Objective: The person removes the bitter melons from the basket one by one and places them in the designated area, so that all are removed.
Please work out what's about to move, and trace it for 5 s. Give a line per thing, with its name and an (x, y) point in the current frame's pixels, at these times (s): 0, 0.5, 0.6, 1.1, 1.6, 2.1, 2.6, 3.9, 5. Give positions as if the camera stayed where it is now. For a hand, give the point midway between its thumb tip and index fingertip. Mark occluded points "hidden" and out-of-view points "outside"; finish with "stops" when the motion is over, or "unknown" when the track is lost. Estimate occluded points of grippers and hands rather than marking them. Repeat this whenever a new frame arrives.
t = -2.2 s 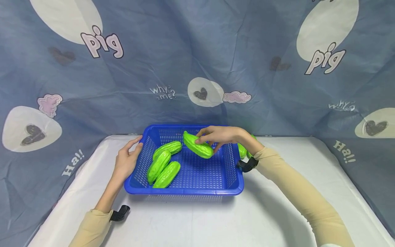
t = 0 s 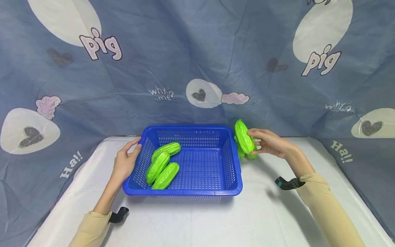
green bitter melon: (244, 137) (251, 137) (252, 138) (261, 137) (267, 140) (265, 144) (264, 146) stops
right hand: (242, 134) (250, 134) (251, 134) (259, 134) (265, 136) (264, 139) (262, 141) (261, 142) (256, 132)

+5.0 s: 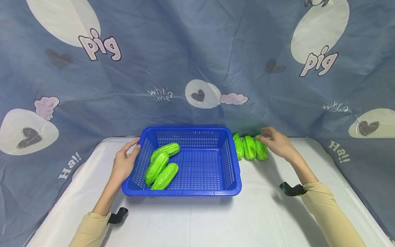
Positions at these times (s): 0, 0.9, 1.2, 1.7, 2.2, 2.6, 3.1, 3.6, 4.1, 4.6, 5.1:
right hand: (255, 133) (232, 132) (222, 133) (208, 138) (195, 143) (186, 147) (175, 153) (167, 160) (159, 167) (157, 176) (158, 180)

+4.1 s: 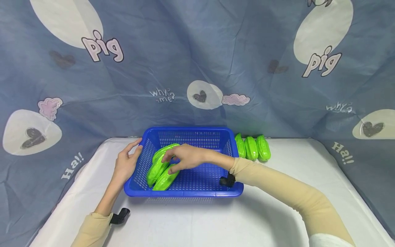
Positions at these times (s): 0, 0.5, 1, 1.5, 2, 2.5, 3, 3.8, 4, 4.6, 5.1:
green bitter melon: (166, 178) (166, 178) (166, 179) (167, 180) (170, 181) (175, 182) (179, 181) (186, 168) (188, 167) (196, 159) (206, 153)
right hand: (161, 168) (158, 176) (160, 181) (164, 183) (165, 182) (167, 183) (169, 179) (175, 164) (178, 162) (188, 153) (199, 146)

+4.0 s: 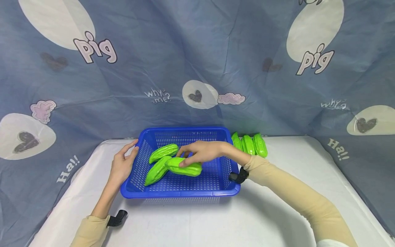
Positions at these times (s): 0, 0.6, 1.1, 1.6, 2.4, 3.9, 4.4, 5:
green bitter melon: (185, 167) (192, 159) (202, 153) (213, 147) (229, 140) (257, 135) (266, 136) (271, 139)
right hand: (174, 162) (184, 153) (195, 146) (208, 139) (226, 133) (255, 130) (265, 131) (270, 133)

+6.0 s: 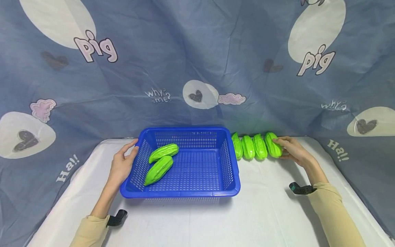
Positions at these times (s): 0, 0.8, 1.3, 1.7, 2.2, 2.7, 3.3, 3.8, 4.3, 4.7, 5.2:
right hand: (271, 138) (271, 140) (272, 140) (271, 141) (273, 140) (273, 137) (268, 132) (251, 132) (233, 132) (219, 135) (206, 139)

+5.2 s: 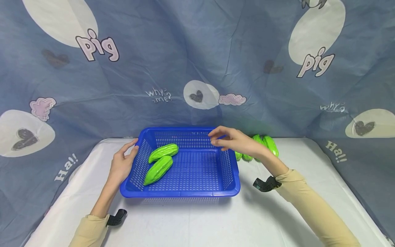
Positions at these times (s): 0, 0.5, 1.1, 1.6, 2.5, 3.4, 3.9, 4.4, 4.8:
right hand: (206, 139) (194, 145) (185, 147) (175, 150) (162, 161) (153, 165) (154, 169) (156, 171) (156, 173)

